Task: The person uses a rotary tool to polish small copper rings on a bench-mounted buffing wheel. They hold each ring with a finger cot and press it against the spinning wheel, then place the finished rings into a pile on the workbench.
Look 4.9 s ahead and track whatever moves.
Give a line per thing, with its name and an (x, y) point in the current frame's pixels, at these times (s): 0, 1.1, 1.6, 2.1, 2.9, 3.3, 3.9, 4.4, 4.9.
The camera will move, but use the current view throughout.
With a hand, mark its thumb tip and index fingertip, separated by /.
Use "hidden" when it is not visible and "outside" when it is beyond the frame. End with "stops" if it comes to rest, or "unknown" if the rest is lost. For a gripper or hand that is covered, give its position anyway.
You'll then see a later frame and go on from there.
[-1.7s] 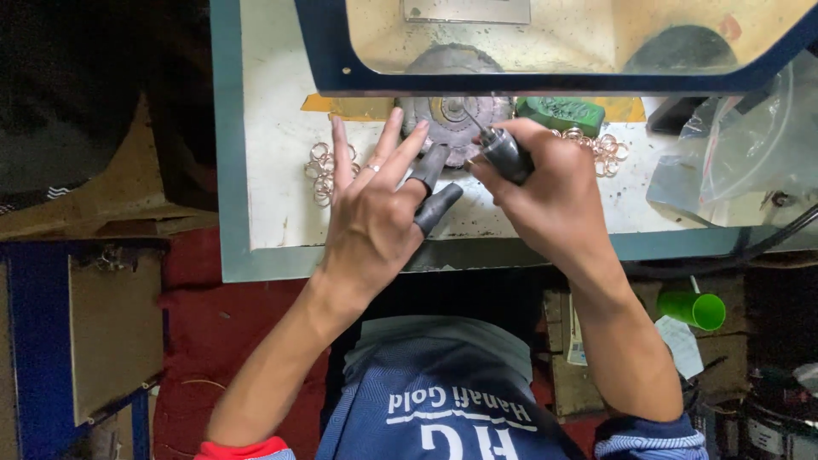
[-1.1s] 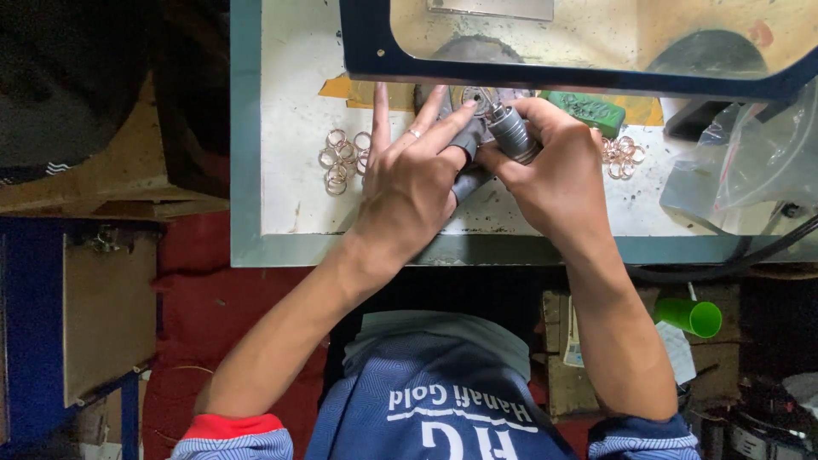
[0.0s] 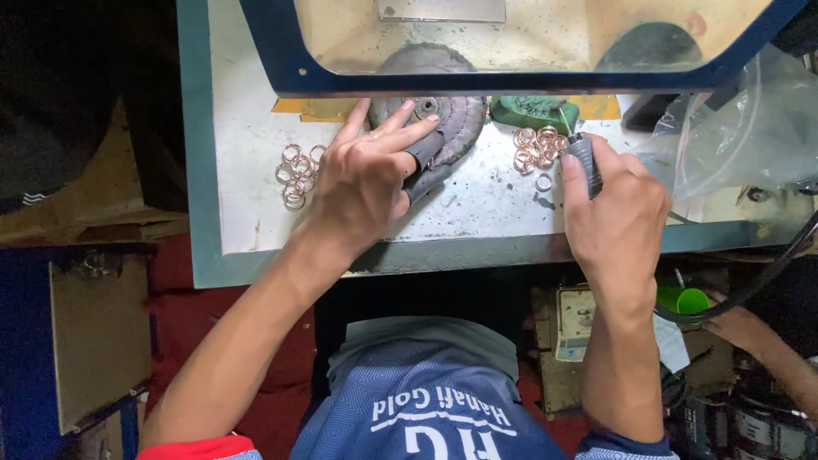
grey rotary tool handpiece: (583, 164) (505, 202) (486, 188) (485, 184) (487, 188) stops
left hand: (384, 176)/(399, 210) (379, 163)/(388, 199) (377, 168)/(387, 188) (378, 165)/(384, 193) (380, 164)/(393, 189) (377, 164)/(394, 188) (380, 168)/(394, 186) (393, 173)/(405, 179) (387, 172)/(393, 188)
right hand: (569, 157)/(593, 133) (485, 207)/(495, 174) (464, 196)/(478, 167) (467, 195)/(479, 165) (472, 198)/(479, 168) (471, 194)/(477, 164) (469, 192)/(476, 162) (469, 194)/(477, 164) (469, 196)/(481, 170)

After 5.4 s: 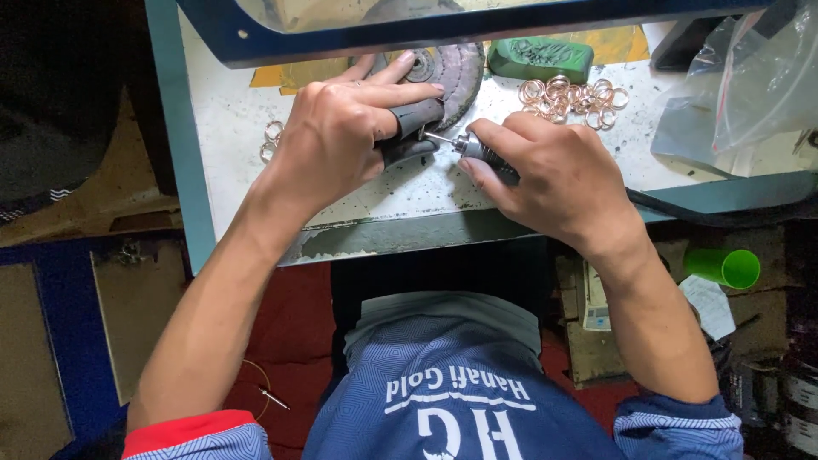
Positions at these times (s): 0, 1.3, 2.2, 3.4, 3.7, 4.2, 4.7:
left hand: (380, 139)/(386, 156) (382, 132)/(395, 145) (409, 131)/(413, 139) (381, 127)/(399, 145) (378, 129)/(394, 147) (382, 128)/(393, 149) (406, 130)/(403, 140)

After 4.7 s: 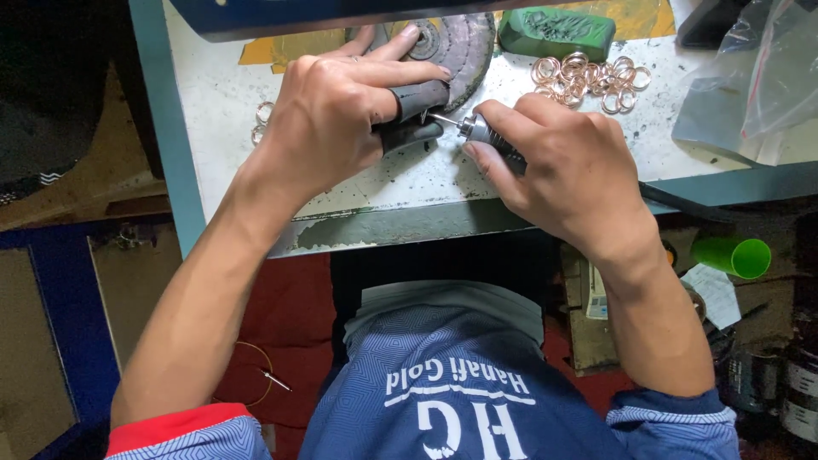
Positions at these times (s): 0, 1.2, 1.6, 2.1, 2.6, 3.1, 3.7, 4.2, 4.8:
grey rotary tool handpiece: (495, 137) (494, 136) (506, 150) (585, 167) (584, 166) (591, 174) (608, 184) (623, 160) (589, 140)
small copper ring: (423, 116) (424, 116) (424, 114) (421, 126) (327, 139) stops
left hand: (409, 113)/(406, 125) (405, 105)/(413, 118) (373, 101)/(397, 131) (364, 121)/(377, 156) (349, 157)/(309, 164) (254, 138)/(246, 154) (247, 158)/(229, 118) (225, 147)/(212, 128) (217, 152)/(205, 123)
right hand: (473, 148)/(485, 109) (469, 147)/(484, 110) (481, 155)/(496, 119) (561, 162)/(580, 129) (557, 173)/(577, 140) (552, 179)/(567, 145) (578, 202)/(577, 154) (582, 162)/(597, 137) (564, 140)/(597, 124)

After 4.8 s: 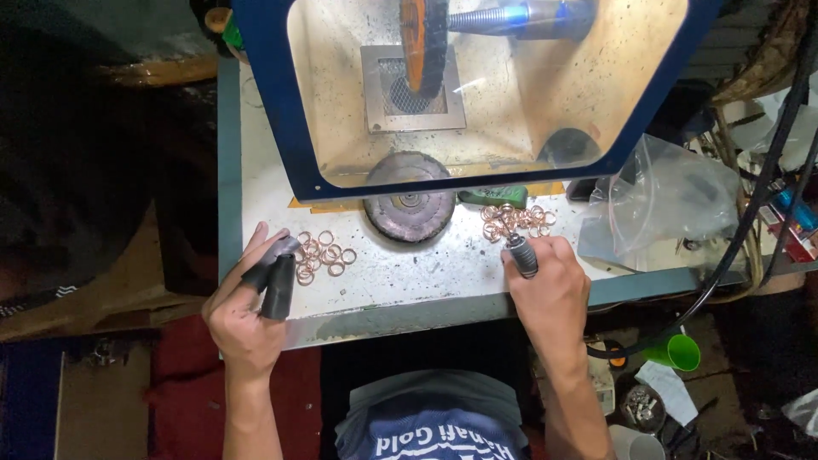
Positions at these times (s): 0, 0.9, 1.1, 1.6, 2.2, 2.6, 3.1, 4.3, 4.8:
grey rotary tool handpiece: (521, 256) (438, 221) (433, 226) (442, 236) (531, 235) (531, 236) (462, 258) stops
left hand: (291, 262)/(286, 246) (408, 270)/(392, 252) (406, 264)/(400, 240) (392, 256)/(404, 243) (385, 249)/(404, 241) (385, 254)/(405, 243) (399, 240)/(407, 239) stops
right hand: (506, 256)/(525, 246) (426, 239)/(437, 248) (421, 241)/(433, 250) (421, 255)/(435, 221) (522, 226)/(535, 215) (523, 225)/(533, 214) (455, 263)/(454, 239) stops

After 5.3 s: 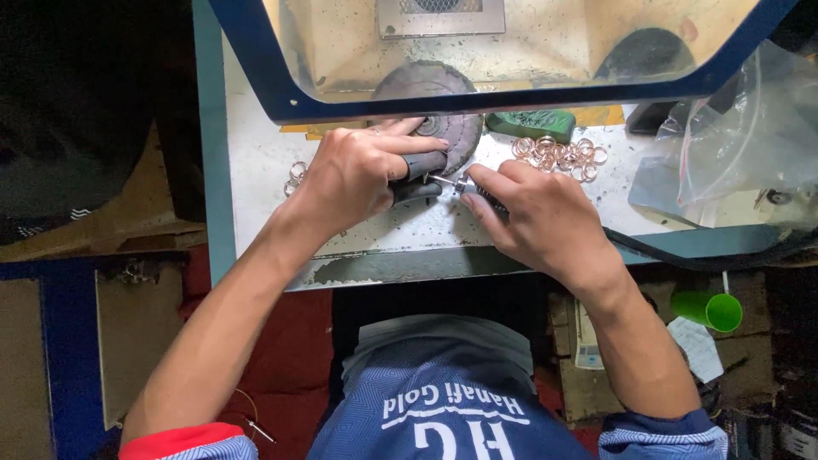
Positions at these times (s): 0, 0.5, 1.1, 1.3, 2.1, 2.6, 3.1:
left hand: (405, 177)/(419, 171) (402, 173)/(419, 176) (414, 182)/(420, 176) (417, 183)/(422, 174) stops

